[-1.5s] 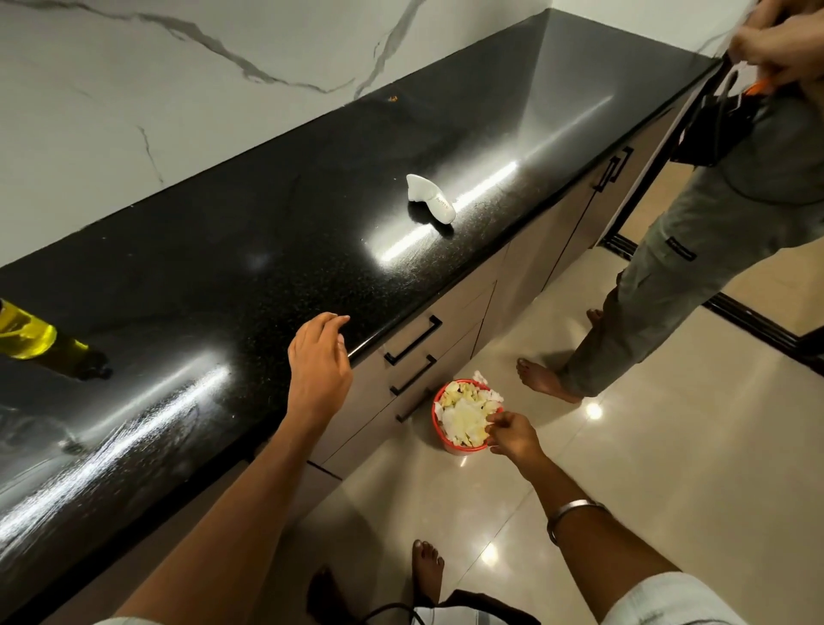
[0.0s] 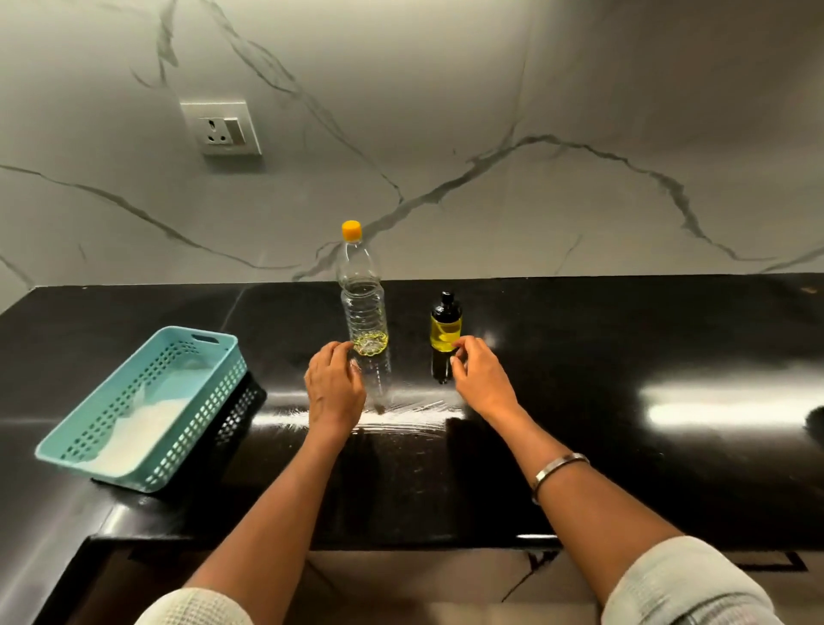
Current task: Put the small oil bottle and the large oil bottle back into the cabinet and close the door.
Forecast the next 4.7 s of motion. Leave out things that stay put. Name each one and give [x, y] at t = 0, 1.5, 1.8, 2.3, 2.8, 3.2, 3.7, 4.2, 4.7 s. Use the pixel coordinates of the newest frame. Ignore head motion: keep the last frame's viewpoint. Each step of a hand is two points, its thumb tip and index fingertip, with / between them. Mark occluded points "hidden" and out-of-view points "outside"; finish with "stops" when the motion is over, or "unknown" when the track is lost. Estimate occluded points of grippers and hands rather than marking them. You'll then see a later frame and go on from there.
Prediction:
small oil bottle with black cap: [445, 325] [446, 322] [446, 322] [444, 326] [450, 288] [460, 236] [456, 100] outside outside
left hand: [350, 362]/[352, 345] [397, 319]/[346, 309] [402, 351]/[388, 351] [414, 327]/[424, 338] [426, 296]/[452, 302] [429, 245]/[461, 253] [417, 127]/[455, 130] outside outside
right hand: [453, 356]/[453, 348] [428, 333]/[453, 313] [427, 333]/[449, 315] [424, 338]/[444, 316] [426, 300]/[451, 279] [429, 249]/[462, 228] [420, 119]/[467, 92] outside outside

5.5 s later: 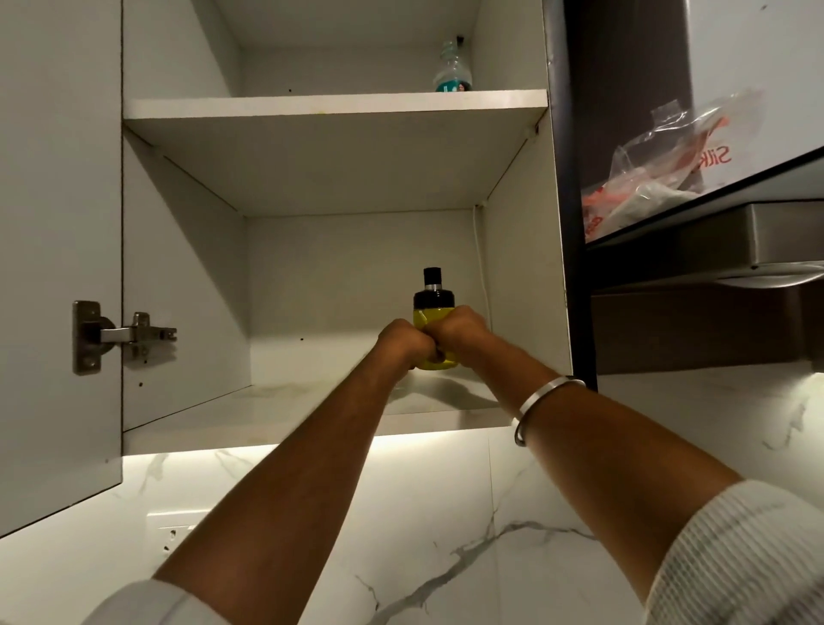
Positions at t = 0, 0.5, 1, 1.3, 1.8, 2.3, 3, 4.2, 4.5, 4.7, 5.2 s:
small oil bottle with black cap: [434, 321] [434, 336] [437, 339] [436, 345] [443, 335] stops
large clear oil bottle with yellow cap: outside outside outside outside outside outside outside [310, 490] [303, 342] [318, 257] [332, 264]
left hand: [440, 358]/[422, 346] [439, 368]/[419, 356] [439, 376]/[422, 365] [401, 374]/[386, 365] [266, 524]/[288, 492] outside outside outside/[314, 564] [346, 487]/[293, 419] [343, 372]/[290, 330] [353, 331]/[316, 311]
right hand: [417, 329]/[439, 324] [421, 345]/[439, 344] [414, 352]/[457, 342] [406, 344]/[444, 322] [319, 500]/[296, 466] outside outside [272, 540]/[339, 452] [273, 359]/[338, 312] [287, 250]/[349, 235] [306, 257]/[353, 244]

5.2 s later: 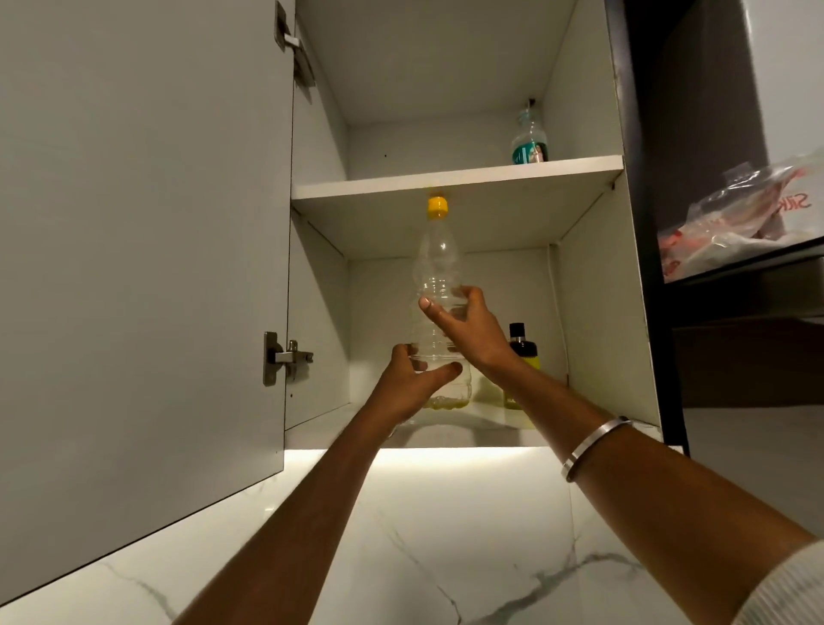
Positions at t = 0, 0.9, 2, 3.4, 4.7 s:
large clear oil bottle with yellow cap: [440, 304] [431, 335] [433, 335] [433, 335] hidden
brown cabinet door with white inner face: [142, 251] [142, 251] [142, 251] [70, 182] [381, 207]
left hand: [457, 359]/[421, 341] [438, 390]/[411, 373] [411, 406]/[395, 341] unknown
right hand: [422, 299]/[452, 286] [416, 367]/[451, 346] [469, 389]/[476, 326] [501, 439]/[491, 340] outside/[809, 182]

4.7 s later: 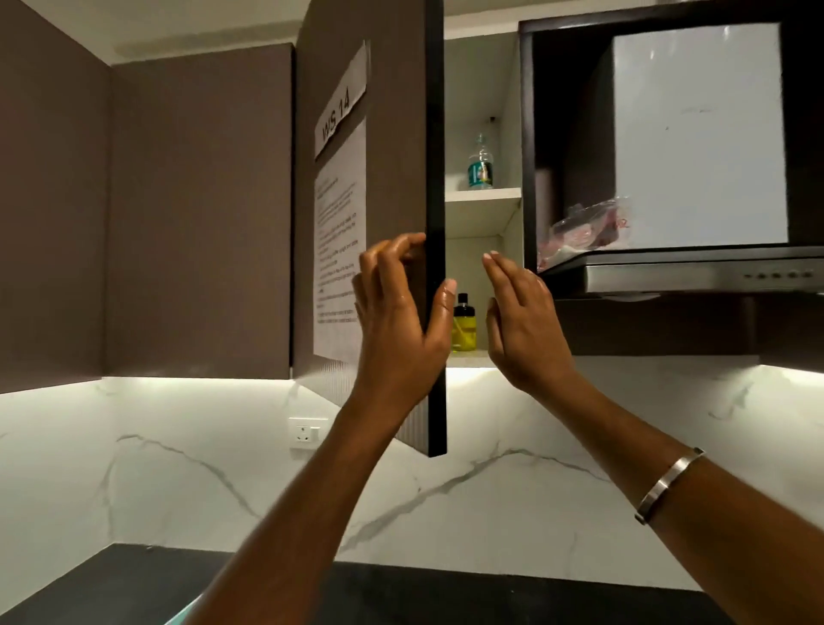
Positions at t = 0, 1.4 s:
brown cabinet door with white inner face: [367, 213] [425, 207]
left hand: [452, 284]/[418, 243] [414, 357]/[408, 325]
right hand: [491, 304]/[489, 255] [501, 355]/[507, 314]

